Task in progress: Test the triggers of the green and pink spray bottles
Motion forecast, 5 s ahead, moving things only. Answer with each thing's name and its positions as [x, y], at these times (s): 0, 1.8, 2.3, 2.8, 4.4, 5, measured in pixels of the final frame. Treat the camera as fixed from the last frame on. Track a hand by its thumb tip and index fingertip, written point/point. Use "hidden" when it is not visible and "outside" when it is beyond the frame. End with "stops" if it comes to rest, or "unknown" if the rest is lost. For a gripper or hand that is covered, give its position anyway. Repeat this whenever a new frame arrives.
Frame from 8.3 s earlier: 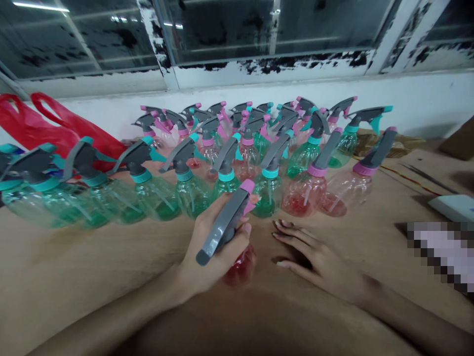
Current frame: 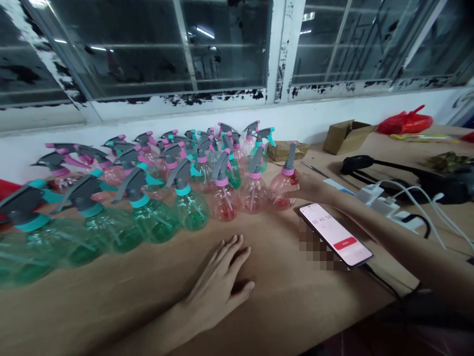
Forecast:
pink spray bottle with grey head: [284, 184] hidden hidden hidden [249, 193] [249, 193]
left hand: [249, 284]/[251, 252] outside outside outside [180, 314]/[182, 262] [180, 309]/[183, 264]
right hand: [282, 184]/[280, 176] outside unknown

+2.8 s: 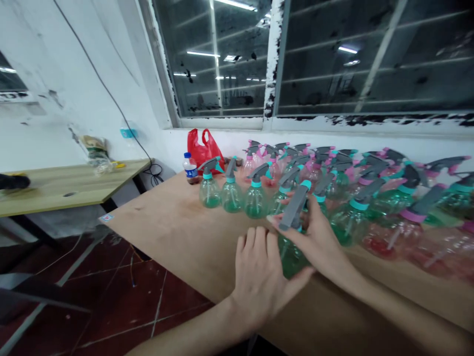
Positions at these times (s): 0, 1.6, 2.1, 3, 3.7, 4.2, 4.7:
green spray bottle with grey head: [293, 240] hidden hidden [378, 238] [379, 236] [379, 237] [377, 240]
left hand: [312, 265]/[282, 236] [343, 291]/[336, 250] [338, 287]/[331, 252] stops

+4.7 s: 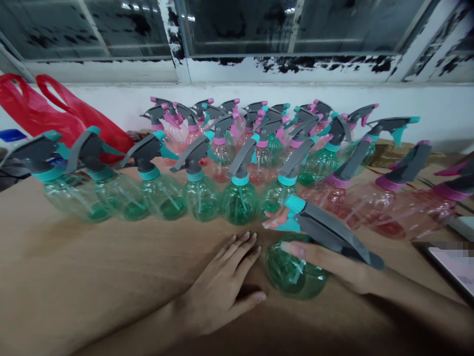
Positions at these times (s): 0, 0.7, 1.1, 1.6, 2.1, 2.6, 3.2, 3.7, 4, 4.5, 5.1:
right hand: [287, 250]/[274, 246] [285, 246]/[270, 221] [287, 246]/[271, 218] [286, 246]/[271, 219] [286, 245]/[270, 219] [287, 245]/[275, 225] [290, 244]/[274, 222] [291, 243]/[274, 221] [291, 244]/[276, 221] [290, 245]/[274, 221] [291, 244]/[279, 230]

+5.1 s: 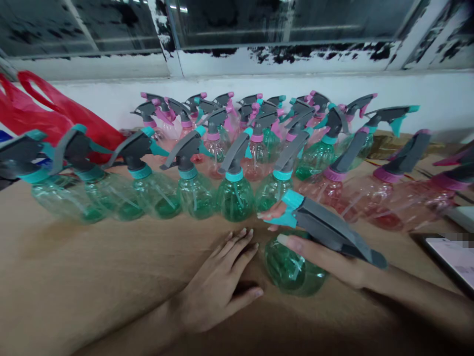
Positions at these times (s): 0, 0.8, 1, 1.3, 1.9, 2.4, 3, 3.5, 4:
green spray bottle with grey head: [298, 249] [299, 249] [298, 249] [299, 250] [299, 249] [301, 250] [288, 266] [151, 323] outside
right hand: [284, 240]/[272, 227] [283, 238]/[270, 219] [282, 239]/[269, 218] [283, 239]/[269, 218] [282, 238]/[268, 220] [281, 235]/[280, 239] [266, 250]/[255, 218] [70, 338]/[87, 288] outside

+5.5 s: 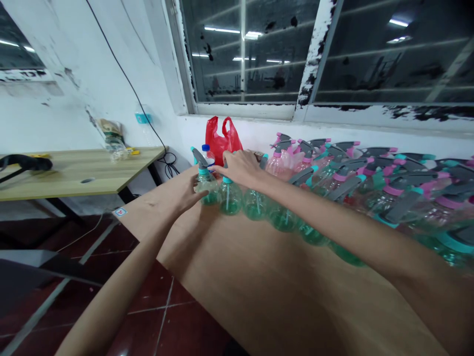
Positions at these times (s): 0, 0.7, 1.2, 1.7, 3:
green spray bottle with grey head: [230, 193] [230, 210] [294, 272] [349, 283] [453, 308]
left hand: [207, 183]/[206, 177] [206, 222]/[198, 201] [316, 320]/[291, 251] outside/[364, 273] outside/[420, 278]
right hand: [210, 165]/[226, 164] [221, 184]/[222, 182] [322, 287]/[293, 245] outside/[459, 270] outside/[468, 270]

